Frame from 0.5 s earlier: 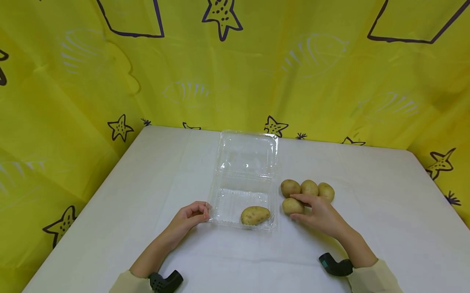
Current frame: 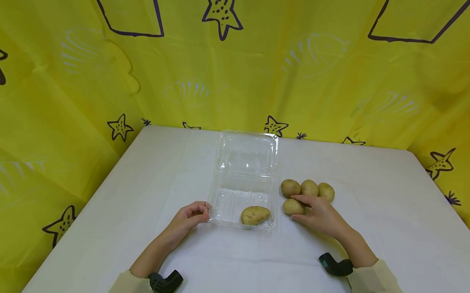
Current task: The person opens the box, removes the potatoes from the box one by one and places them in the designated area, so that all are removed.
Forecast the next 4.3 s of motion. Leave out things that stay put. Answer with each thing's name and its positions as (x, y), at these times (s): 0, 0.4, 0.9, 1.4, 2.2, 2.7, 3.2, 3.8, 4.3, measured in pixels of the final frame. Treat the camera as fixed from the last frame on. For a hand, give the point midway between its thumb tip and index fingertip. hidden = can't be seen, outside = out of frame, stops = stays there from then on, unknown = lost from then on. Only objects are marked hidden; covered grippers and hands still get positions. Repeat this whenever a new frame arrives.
right hand: (295, 209) (295, 209) (296, 209) (296, 210) (296, 212) (296, 211) (292, 207) (273, 208) (259, 214)

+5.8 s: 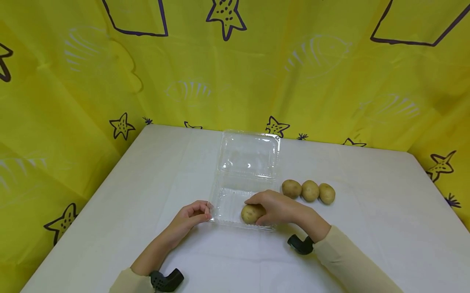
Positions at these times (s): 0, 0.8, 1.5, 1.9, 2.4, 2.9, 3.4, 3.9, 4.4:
long speckled potato: (255, 213) (251, 203) (266, 193) (279, 190) (294, 191) (306, 198) (317, 205) (323, 208) (325, 212)
right hand: (255, 215) (251, 205) (267, 195) (281, 193) (294, 195) (305, 201) (317, 206) (322, 210) (325, 213)

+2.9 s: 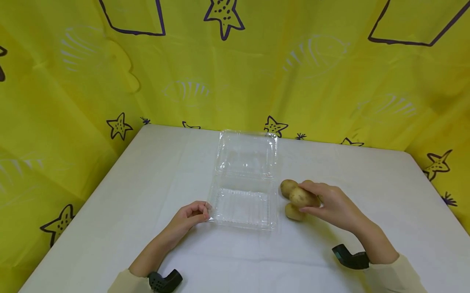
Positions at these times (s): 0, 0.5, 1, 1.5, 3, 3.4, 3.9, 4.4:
long speckled potato: (304, 198) (315, 204) (322, 207) (324, 211) stops
right hand: (304, 201) (316, 205) (321, 209) stops

